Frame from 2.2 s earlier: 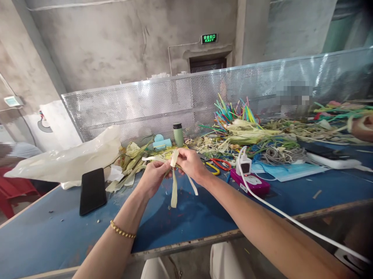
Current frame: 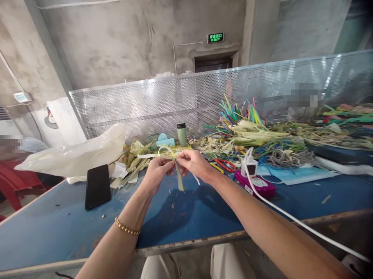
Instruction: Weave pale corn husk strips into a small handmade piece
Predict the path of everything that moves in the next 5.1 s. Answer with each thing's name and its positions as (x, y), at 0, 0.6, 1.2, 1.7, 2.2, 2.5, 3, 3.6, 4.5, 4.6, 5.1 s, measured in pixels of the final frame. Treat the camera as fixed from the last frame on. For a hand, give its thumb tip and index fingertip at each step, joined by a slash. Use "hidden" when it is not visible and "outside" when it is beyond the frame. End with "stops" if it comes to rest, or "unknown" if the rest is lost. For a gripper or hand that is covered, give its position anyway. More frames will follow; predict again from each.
left hand: (178, 164)/(176, 169) (178, 161)/(175, 167) (182, 166)/(180, 167) (180, 162)/(180, 167) (181, 162)/(181, 167) (181, 165)/(180, 167) (185, 169)/(181, 175) (182, 168)/(179, 171) (177, 162)/(173, 164) (176, 161)/(173, 163) (174, 159)/(171, 162)
right hand: (175, 161)/(178, 162) (177, 163)/(178, 166) (176, 160)/(179, 163) (177, 159)/(181, 161) (177, 158)/(181, 160) (180, 157)/(182, 159) (179, 163)/(177, 162) (179, 155)/(179, 160) (176, 166)/(178, 170) (176, 167)/(179, 171) (170, 166)/(176, 174)

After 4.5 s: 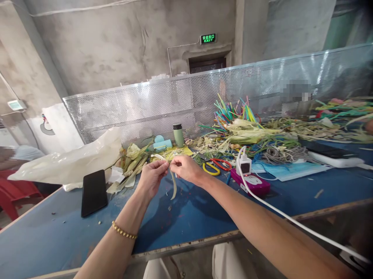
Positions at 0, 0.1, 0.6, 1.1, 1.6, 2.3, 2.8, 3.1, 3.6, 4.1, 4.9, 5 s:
pale woven corn husk strips: (170, 164) (169, 163) (167, 164) (165, 165) (165, 166) (173, 161) (178, 163) (180, 157) (177, 158) (184, 166) (179, 169) (178, 170)
left hand: (172, 164)/(169, 166) (171, 163)/(168, 165) (168, 161)/(166, 164) (168, 161)/(166, 167) (168, 162)/(165, 167) (175, 163)/(173, 169) (182, 163)/(179, 167) (186, 159)/(183, 164) (182, 162)/(180, 166) (187, 166)/(186, 172) (182, 169)/(180, 175) (182, 170)/(180, 175)
right hand: (172, 168)/(173, 172) (171, 168)/(174, 173) (166, 169)/(172, 176) (166, 169)/(165, 178) (165, 172)/(165, 180) (173, 159)/(173, 162) (177, 160)/(179, 163) (180, 155)/(181, 159) (177, 155)/(182, 161) (180, 157)/(184, 163) (177, 160)/(181, 166) (176, 162)/(181, 168)

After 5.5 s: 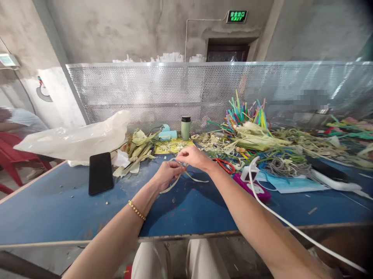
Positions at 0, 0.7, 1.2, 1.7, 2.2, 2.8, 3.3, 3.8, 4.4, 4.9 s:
pale woven corn husk strips: (182, 167) (182, 164) (177, 162) (174, 159) (176, 159) (173, 161) (170, 163) (175, 157) (178, 157) (179, 156)
left hand: (190, 169)/(186, 173) (187, 171)/(182, 175) (181, 165)/(176, 172) (178, 161)/(176, 163) (178, 157)/(177, 162) (175, 158)/(170, 162) (174, 160)/(170, 162) (177, 158)/(173, 162) (179, 160)/(179, 163) (183, 160)/(180, 166)

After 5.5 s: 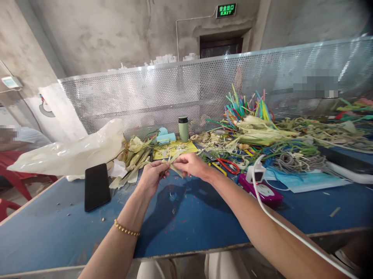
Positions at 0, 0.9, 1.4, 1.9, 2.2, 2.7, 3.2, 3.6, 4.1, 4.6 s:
left hand: (172, 165)/(169, 168) (173, 169)/(170, 174) (176, 173)/(171, 178) (173, 169)/(170, 171) (172, 168)/(170, 171) (175, 172)/(170, 177) (178, 171)/(173, 178) (180, 171)/(174, 177) (176, 170)/(172, 175) (177, 171)/(173, 174)
right hand: (172, 166)/(175, 168) (173, 163)/(176, 167) (175, 158)/(177, 162) (169, 164)/(171, 165) (171, 165)/(174, 169) (173, 169)/(181, 172) (176, 168)/(180, 170) (173, 168)/(179, 169) (175, 158)/(182, 165) (176, 157)/(175, 155)

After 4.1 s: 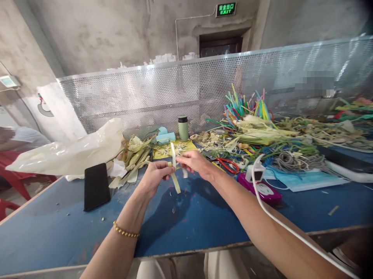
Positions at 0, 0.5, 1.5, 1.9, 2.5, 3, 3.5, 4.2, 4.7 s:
pale woven corn husk strips: (174, 166) (174, 165) (174, 166) (173, 164) (174, 163) (174, 166) (175, 168) (175, 173) (176, 182)
left hand: (176, 169)/(172, 174) (177, 170)/(173, 174) (176, 170)/(171, 175) (177, 170)/(171, 174) (177, 170)/(172, 175) (178, 170)/(171, 175) (180, 172)/(174, 177) (178, 180)/(174, 180) (178, 186)/(178, 185)
right hand: (175, 158)/(182, 164) (176, 156)/(175, 154) (175, 158)/(177, 162) (174, 160)/(177, 163) (174, 160)/(177, 165) (174, 162)/(178, 166) (175, 165)/(178, 169) (173, 168)/(177, 169) (173, 177)/(175, 176)

